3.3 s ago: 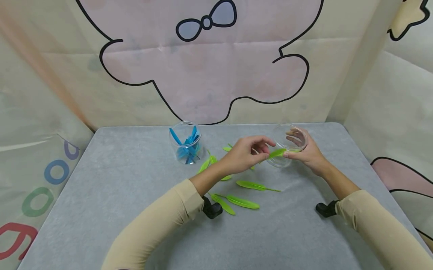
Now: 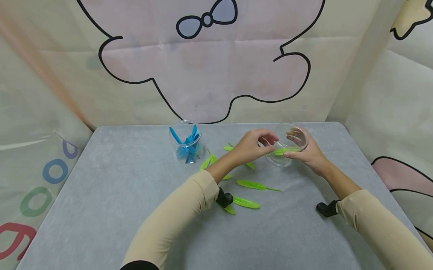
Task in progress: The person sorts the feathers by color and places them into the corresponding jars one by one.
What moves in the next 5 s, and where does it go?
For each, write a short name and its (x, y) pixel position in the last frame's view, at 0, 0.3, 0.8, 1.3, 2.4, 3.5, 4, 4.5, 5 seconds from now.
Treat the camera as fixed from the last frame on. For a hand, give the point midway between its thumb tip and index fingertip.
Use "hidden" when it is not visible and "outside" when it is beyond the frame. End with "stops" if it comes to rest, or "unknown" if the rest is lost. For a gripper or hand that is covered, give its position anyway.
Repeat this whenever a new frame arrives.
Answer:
green feather: (229, 209) (229, 209) (229, 209) (229, 209) (229, 209) (228, 207) (232, 207) (244, 196) (261, 178)
left hand: (281, 146) (270, 155) (260, 177) (246, 193) (228, 201) (230, 201) (234, 201) (248, 191) (262, 173)

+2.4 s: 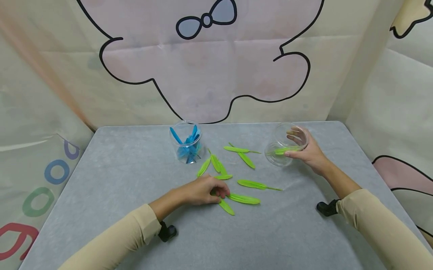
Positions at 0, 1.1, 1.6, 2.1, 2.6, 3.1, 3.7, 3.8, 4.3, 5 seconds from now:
green feather: (226, 206) (227, 206) (231, 207) (243, 195) (261, 177) (272, 159) (282, 140) (286, 138) (292, 121) (293, 113)
left hand: (228, 201) (230, 201) (234, 201) (248, 190) (262, 173) (272, 157) (283, 137) (286, 134) (292, 119) (295, 111)

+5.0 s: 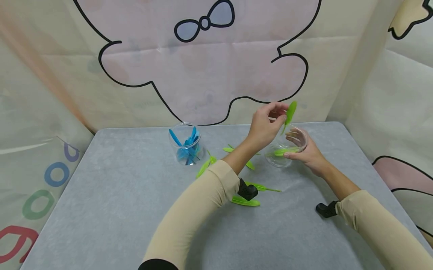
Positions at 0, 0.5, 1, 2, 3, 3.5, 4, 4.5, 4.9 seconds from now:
green feather: (290, 115) (288, 130) (284, 150) stops
left hand: (292, 112) (291, 127) (288, 133) (269, 149) (244, 190) (239, 196) (240, 194) (242, 193) (243, 191)

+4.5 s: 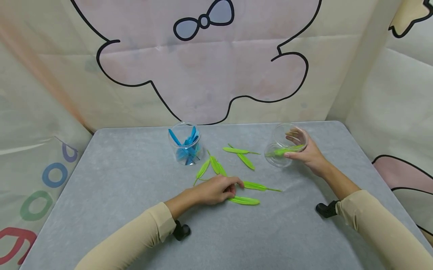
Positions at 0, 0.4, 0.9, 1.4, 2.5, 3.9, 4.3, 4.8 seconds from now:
broad green feather: (244, 200) (244, 202) (250, 193) (267, 169) (299, 122) (307, 117) (306, 123) (302, 122)
left hand: (243, 193) (243, 192) (249, 184) (263, 163) (292, 123) (301, 119) (297, 124) (295, 126)

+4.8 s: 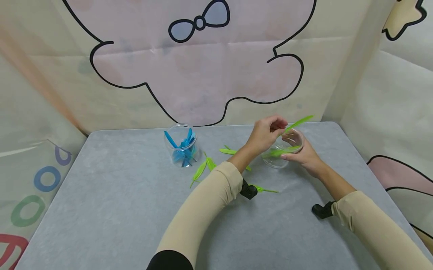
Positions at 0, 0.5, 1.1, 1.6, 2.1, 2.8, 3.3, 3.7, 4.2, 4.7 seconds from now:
broad green feather: (298, 124) (285, 140) stops
long-quilled green feather: (259, 189) (259, 189) (259, 189) (259, 189) (259, 189) (250, 190) (252, 190) (253, 192) (256, 189) (257, 177)
left hand: (291, 128) (291, 129) (278, 145) (253, 168) (246, 179) (245, 184) (245, 182) (247, 183) (251, 175) (258, 160)

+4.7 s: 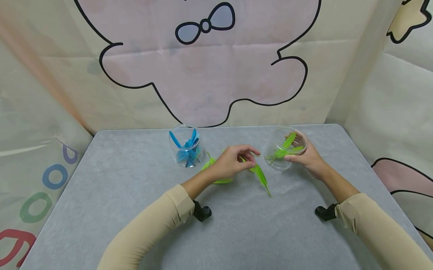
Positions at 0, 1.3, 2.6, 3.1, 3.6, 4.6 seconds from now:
long-quilled green feather: (261, 176) (282, 134) (285, 133) (285, 141) stops
left hand: (262, 161) (281, 116) (287, 117) (290, 127) (293, 136) (258, 151)

